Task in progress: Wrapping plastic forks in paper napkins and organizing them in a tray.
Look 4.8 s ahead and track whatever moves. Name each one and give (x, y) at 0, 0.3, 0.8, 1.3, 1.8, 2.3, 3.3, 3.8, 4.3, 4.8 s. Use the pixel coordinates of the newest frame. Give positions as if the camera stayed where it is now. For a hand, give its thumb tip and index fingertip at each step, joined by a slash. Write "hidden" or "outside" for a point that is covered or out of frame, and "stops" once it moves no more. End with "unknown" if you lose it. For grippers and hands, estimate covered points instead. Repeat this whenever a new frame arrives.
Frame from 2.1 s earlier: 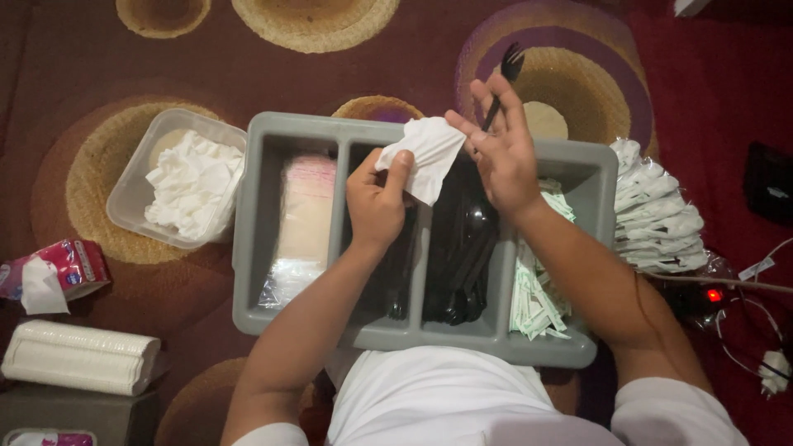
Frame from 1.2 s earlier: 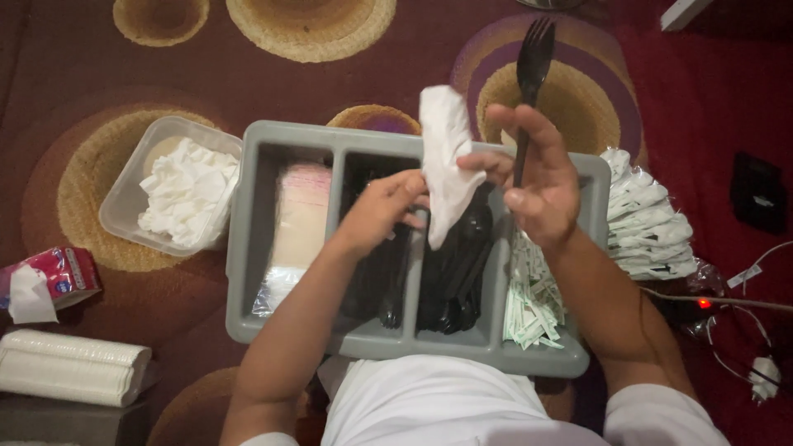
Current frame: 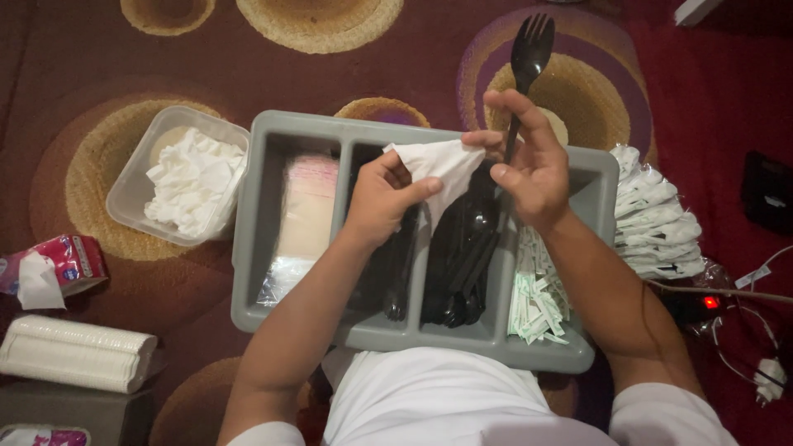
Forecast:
white paper napkin: (441, 173) (416, 163) (397, 147) (401, 150) (400, 156) (411, 160) (422, 169) (419, 174) (410, 170) (406, 169)
black plastic fork: (519, 97) (503, 96) (422, 152) (416, 159) (414, 164) (424, 176) (435, 181) (436, 184) (432, 193) (430, 191)
left hand: (449, 182)/(429, 171) (406, 152)/(394, 135) (398, 151)/(382, 129) (404, 153)/(376, 133) (408, 155)/(382, 136) (420, 156)/(394, 137) (434, 167)/(410, 147) (418, 159)/(396, 134) (414, 157)/(391, 136) (408, 153)/(388, 141)
right hand: (490, 166)/(509, 89) (505, 147)/(493, 107) (448, 185)/(455, 170) (435, 191)/(444, 183) (424, 202)/(432, 193) (451, 179)/(447, 150) (428, 190)/(433, 160) (436, 196)/(442, 175) (426, 201)/(430, 176) (428, 196)/(428, 184)

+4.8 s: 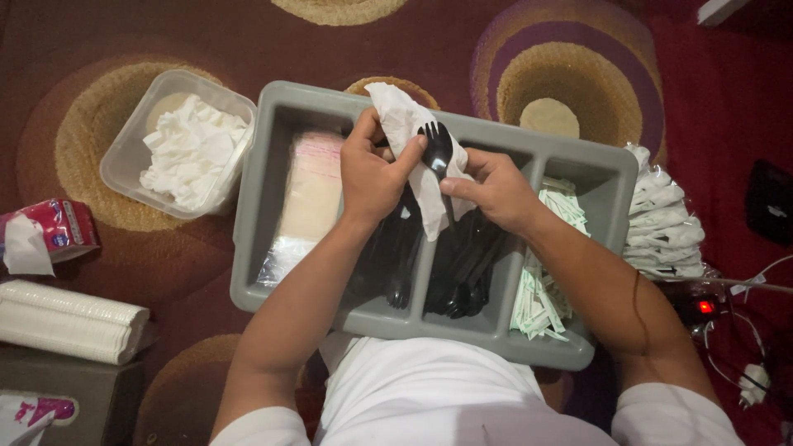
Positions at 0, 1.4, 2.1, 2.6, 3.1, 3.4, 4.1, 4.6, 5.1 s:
white paper napkin: (419, 155) (441, 172) (456, 149) (444, 168) (439, 174) stops
black plastic fork: (442, 180) (448, 183) (464, 181) hidden hidden hidden hidden hidden hidden
left hand: (424, 138)/(403, 124) (435, 154)/(426, 121) (446, 178)/(458, 172) (437, 161)/(433, 141) (442, 181)/(437, 160) (448, 180)/(438, 159) (426, 149)/(431, 143) (442, 165)/(436, 152) (444, 175)/(436, 159)
right hand: (439, 185)/(439, 173) (442, 193)/(439, 178) (457, 174)/(456, 162) (448, 192)/(454, 183) (445, 195)/(447, 184) (447, 197)/(450, 190) (453, 188)/(456, 180) (446, 194)/(450, 188) (444, 196)/(448, 192)

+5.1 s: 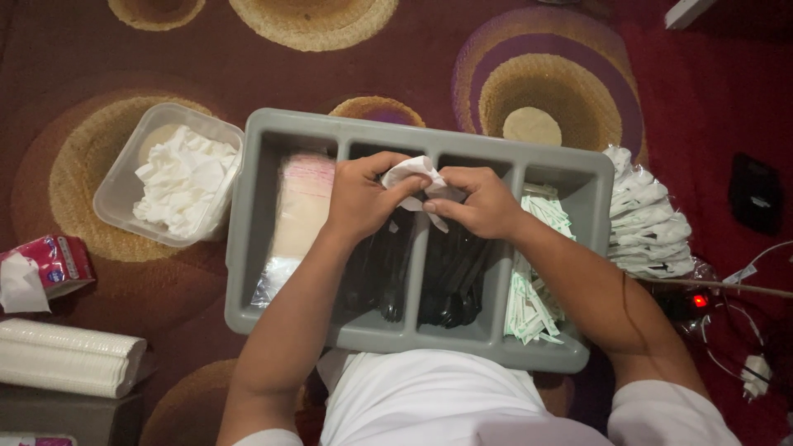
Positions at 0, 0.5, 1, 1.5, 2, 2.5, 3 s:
white paper napkin: (419, 181) (418, 182) (436, 205) (437, 206) (438, 208) (438, 199) (438, 192)
black plastic fork: hidden hidden (429, 209) (428, 209) (430, 209) (438, 203) (443, 197)
left hand: (427, 185)/(418, 170) (426, 184)/(417, 169) (438, 204)/(432, 188) (436, 204)/(430, 193) (439, 201)/(430, 168) (442, 191)/(433, 163) (434, 179)/(428, 168)
right hand: (429, 205)/(432, 201) (430, 212)/(426, 193) (432, 198)/(432, 169) (438, 189)/(437, 173) (441, 190)/(441, 178) (446, 177)/(449, 163) (450, 164)/(457, 157)

